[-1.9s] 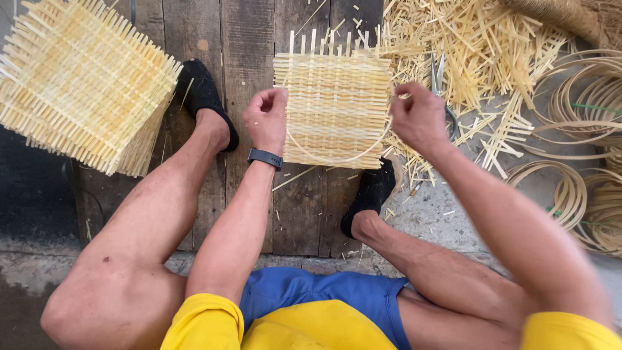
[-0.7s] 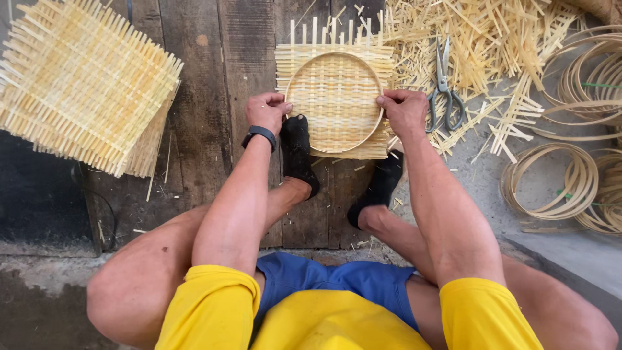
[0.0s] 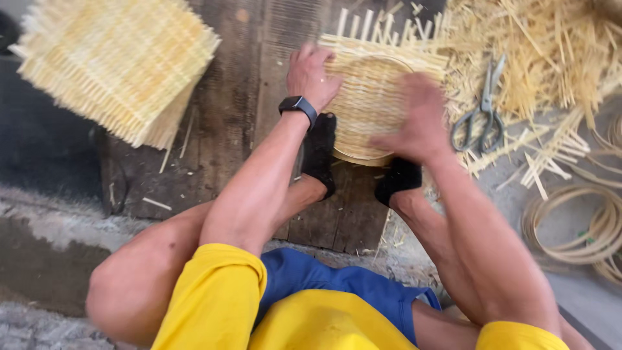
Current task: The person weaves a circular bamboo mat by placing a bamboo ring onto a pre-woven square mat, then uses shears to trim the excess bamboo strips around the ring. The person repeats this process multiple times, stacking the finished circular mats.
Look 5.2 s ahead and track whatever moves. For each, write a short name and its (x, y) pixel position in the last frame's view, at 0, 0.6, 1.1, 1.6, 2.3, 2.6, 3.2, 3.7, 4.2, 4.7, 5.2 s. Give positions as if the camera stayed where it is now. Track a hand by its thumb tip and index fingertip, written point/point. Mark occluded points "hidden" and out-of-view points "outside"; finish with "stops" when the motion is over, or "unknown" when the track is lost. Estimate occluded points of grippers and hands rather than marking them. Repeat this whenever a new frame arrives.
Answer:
bamboo ring: (374, 107) (375, 103) (376, 104) (367, 109) (368, 112) (404, 73) (370, 110) (373, 119) (371, 111) (379, 118) (377, 118)
woven bamboo mat: (374, 102) (376, 99) (379, 98) (366, 109) (368, 112) (403, 72) (370, 112) (373, 119) (371, 111) (379, 118) (377, 118)
round wooden mold: hidden hidden hidden hidden hidden hidden (371, 108) (376, 119) (373, 111) (381, 118) (378, 119)
metal shears: (485, 107) (485, 107) (485, 107) (485, 107) (485, 107) (485, 107) (480, 113) (483, 149) (424, 139) (431, 125) (436, 122)
left hand: (339, 82)/(332, 66) (385, 51)/(381, 47) (384, 52)/(380, 54) (378, 48)/(364, 62) (362, 56)/(346, 66) (388, 80)/(363, 68) (386, 127)/(351, 81) (387, 143)/(388, 85) (380, 141)/(373, 82) (375, 151)/(393, 93) (355, 144)/(405, 104)
right hand: (374, 140)/(402, 79) (343, 156)/(348, 105) (342, 141)/(356, 100) (390, 53)/(389, 79) (579, 187)/(582, 185) (514, 201)/(513, 196) (456, 145)/(478, 136) (445, 165)/(445, 170) (400, 158)/(401, 165) (428, 148)/(447, 140) (441, 131)/(452, 135)

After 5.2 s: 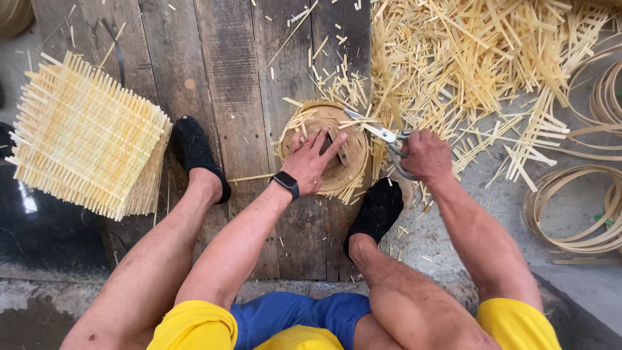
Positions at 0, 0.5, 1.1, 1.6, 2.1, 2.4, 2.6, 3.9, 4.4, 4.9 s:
metal shears: (391, 138) (395, 133) (394, 133) (387, 127) (382, 129) (379, 127) (385, 128) (377, 125) (386, 128) (391, 135)
left hand: (313, 175)/(345, 132) (341, 174)/(316, 120) (344, 180)/(328, 123) (327, 188)/(346, 127) (337, 176)/(331, 121) (329, 180)/(342, 128) (319, 183)/(347, 137) (340, 179)/(335, 127) (348, 170)/(325, 125) (349, 167)/(319, 125)
right hand: (404, 143)/(416, 144) (407, 140)/(418, 140) (405, 143)/(423, 137) (405, 140)/(420, 133) (404, 139)/(418, 129) (395, 142)/(415, 129) (404, 135)/(416, 130) (393, 137)/(409, 126) (391, 144)/(416, 126) (412, 140)/(422, 142)

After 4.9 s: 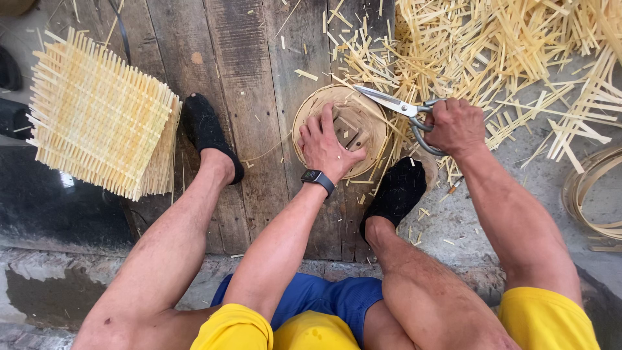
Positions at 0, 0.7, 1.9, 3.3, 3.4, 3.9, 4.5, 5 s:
bamboo ring: (340, 132) (343, 139) (349, 144) (339, 128) (337, 125) (334, 119) (334, 119) outside
woven bamboo mat: (340, 132) (343, 139) (349, 144) (339, 128) (337, 125) (332, 119) (334, 119) outside
round wooden mold: (342, 133) (345, 141) (354, 140) (337, 132) (336, 129) (339, 126) (370, 146) (399, 146)
metal shears: (409, 110) (411, 104) (479, 81) stops
left hand: (362, 148)/(328, 103) (348, 175)/(361, 119) (356, 98)/(348, 96) (310, 151)/(318, 152) (307, 153)/(310, 149) (307, 139)/(304, 121) (289, 119)/(284, 108) (244, 53)/(247, 52)
right hand: (433, 115)/(445, 117) (417, 123)/(443, 105) (380, 129)/(388, 128) (372, 149)/(373, 154) (372, 151)/(370, 154) (366, 152)/(400, 114) (386, 167)/(408, 119) (423, 165)/(447, 121)

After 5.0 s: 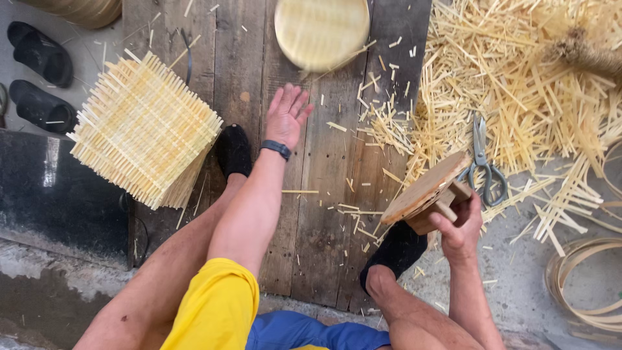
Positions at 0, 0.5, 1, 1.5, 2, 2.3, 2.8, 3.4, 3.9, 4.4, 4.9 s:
round wooden mold: (430, 192) (367, 189) (351, 167) (357, 184) hidden hidden hidden hidden hidden hidden hidden
woven bamboo mat: (145, 129) (145, 129) (143, 124) (323, 113) (359, 154) (353, 149) stops
bamboo ring: hidden hidden hidden hidden hidden hidden (593, 262) outside (602, 267) (410, 224) (397, 221)
left hand: (292, 96)/(293, 95) (339, 164)/(335, 157) (197, 158)/(172, 132) (323, 175)/(328, 173) (315, 157)/(306, 146) (311, 158)/(307, 145) (278, 145)/(257, 133) (259, 125)/(237, 111) (383, 176)/(379, 149) (383, 175)/(390, 178) (372, 166)/(363, 186)
right hand: (437, 216)/(459, 183) (419, 189)/(399, 177) (389, 187)/(376, 189) (435, 172)/(413, 169) (397, 176)/(403, 171) (433, 176)/(439, 173) (543, 260)/(550, 254) (595, 270)/(602, 269) outside (421, 175)/(442, 168) (410, 191)/(432, 169)

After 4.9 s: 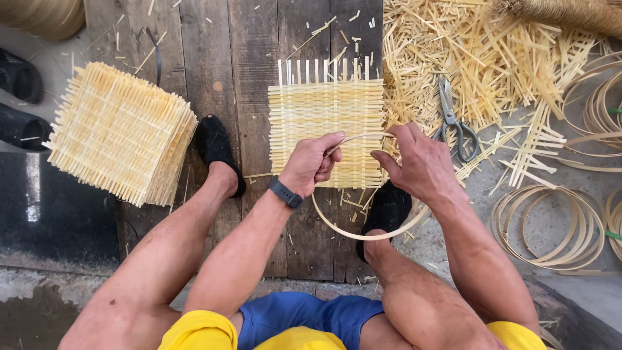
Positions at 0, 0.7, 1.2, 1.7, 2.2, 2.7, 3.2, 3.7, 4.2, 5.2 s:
woven bamboo mat: (326, 132) (326, 132) (326, 132) (326, 132) (326, 132) (326, 132) (326, 132) (326, 132) (326, 132) (315, 125)
bamboo ring: (369, 186) (356, 135) (355, 141) (347, 153) (343, 145) (318, 120) (317, 131) stops
left hand: (338, 137)/(334, 157) (291, 131)/(302, 144) (290, 110)/(288, 133) (293, 119)/(295, 136) (276, 123)/(281, 145) (239, 118)/(253, 128) (275, 137)/(270, 128) (277, 137)/(271, 128) (275, 138)/(270, 132) (314, 97)/(308, 80)
right hand: (377, 155)/(394, 132) (441, 128)/(408, 129) (430, 136)/(408, 170) (416, 135)/(398, 158) (425, 131)/(398, 155) (402, 105)/(392, 120) (359, 130)/(364, 125) (361, 131)/(366, 127) (357, 132)/(361, 129) (307, 182)/(293, 132)

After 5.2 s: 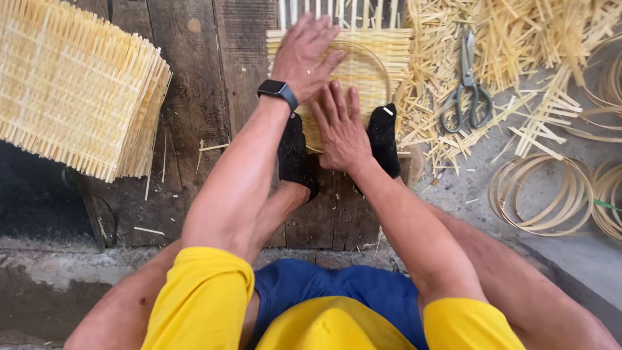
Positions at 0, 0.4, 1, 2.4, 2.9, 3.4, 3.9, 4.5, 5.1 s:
round wooden mold: hidden hidden hidden (351, 92) (349, 105) (361, 108) (365, 112) (365, 117) (367, 118)
metal shears: (467, 84) (467, 84) (467, 84) (458, 121) (435, 130) (420, 109) (415, 101) stops
woven bamboo mat: (339, 87) (348, 85) (337, 105) (345, 96) (345, 106) (355, 109) (358, 113) (359, 118) (360, 119)
bamboo ring: (340, 95) (346, 90) (338, 102) (351, 95) (349, 105) (360, 108) (364, 112) (364, 117) (366, 118)
left hand: (340, 51)/(333, 28) (341, 36)/(340, 33) (337, 41)/(331, 49) (368, 138)/(363, 65) (339, 136)/(372, 74) (387, 129)/(360, 83) (377, 145)/(379, 95) (374, 151)/(390, 98) (383, 143)/(382, 89)
right hand: (323, 155)/(312, 95) (324, 144)/(317, 92) (359, 44)/(360, 68) (438, 146)/(452, 140) (428, 142)/(448, 128) (431, 119)/(442, 117) (424, 120)/(450, 111) (427, 109)/(444, 113) (436, 114)/(446, 110)

